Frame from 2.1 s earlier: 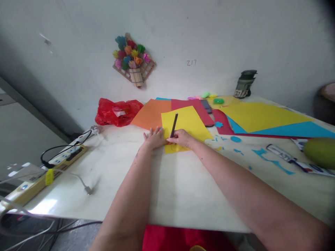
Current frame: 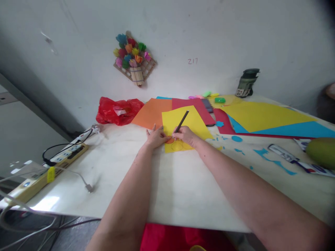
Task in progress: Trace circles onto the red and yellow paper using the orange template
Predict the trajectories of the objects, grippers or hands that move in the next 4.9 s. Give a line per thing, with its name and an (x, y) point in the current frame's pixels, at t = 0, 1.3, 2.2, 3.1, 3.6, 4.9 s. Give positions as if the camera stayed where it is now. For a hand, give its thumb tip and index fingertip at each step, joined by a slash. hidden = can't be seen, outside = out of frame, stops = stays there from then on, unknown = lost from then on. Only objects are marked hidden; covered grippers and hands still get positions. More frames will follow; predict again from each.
right hand: (173, 135)/(173, 136) (171, 135)/(173, 136) (168, 140)/(170, 140) (169, 139)/(170, 140) (170, 139)/(170, 139) (173, 136)/(174, 137)

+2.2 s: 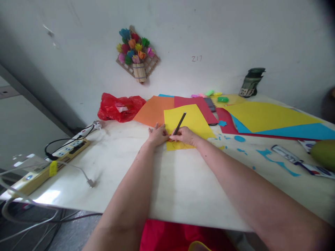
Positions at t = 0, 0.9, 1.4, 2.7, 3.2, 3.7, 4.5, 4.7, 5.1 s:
black pen: (178, 125) (178, 125) (179, 124) (181, 123) (187, 120) (196, 116) (201, 120) stops
orange circle template: (171, 139) (171, 139) (171, 138) (172, 138) (171, 135) (166, 127) (182, 133) stops
left hand: (170, 138)/(167, 137) (170, 138)/(167, 137) (170, 138)/(166, 137) (172, 137)/(166, 137) (171, 132)/(166, 135) (165, 124)/(163, 127) (181, 129)/(176, 133) stops
right hand: (170, 138)/(172, 138) (171, 137)/(172, 138) (172, 137)/(172, 137) (175, 134)/(176, 135) (177, 129)/(178, 131) (185, 121)/(184, 120) (190, 120)/(190, 120) (190, 122)/(189, 122) (189, 123)/(188, 123)

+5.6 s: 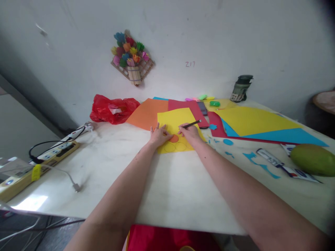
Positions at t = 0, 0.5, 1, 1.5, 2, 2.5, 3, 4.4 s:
black pen: (189, 125) (190, 124) (189, 124) (190, 124) (183, 127) (182, 126) (186, 123) (176, 124)
left hand: (173, 136)/(169, 138) (174, 136)/(168, 138) (174, 136)/(168, 137) (174, 137)/(168, 133) (170, 132)/(165, 125) (173, 140)/(166, 127) (173, 140)/(167, 128) (171, 142)/(165, 129)
right hand: (180, 127)/(179, 127) (180, 127)/(179, 127) (180, 127)/(179, 127) (180, 126)/(179, 127) (177, 128)/(177, 130) (177, 129)/(177, 131) (176, 128)/(176, 129) (169, 133)/(170, 135)

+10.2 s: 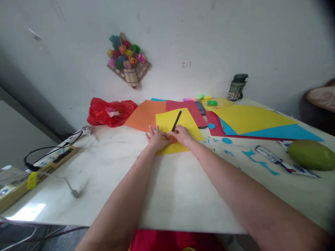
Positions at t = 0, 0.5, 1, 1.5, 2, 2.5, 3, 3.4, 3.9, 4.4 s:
right hand: (169, 132)/(172, 134) (169, 132)/(172, 134) (171, 132)/(173, 133) (172, 132)/(174, 134) (173, 132)/(175, 133) (174, 131)/(176, 134) (175, 132)/(177, 134) stops

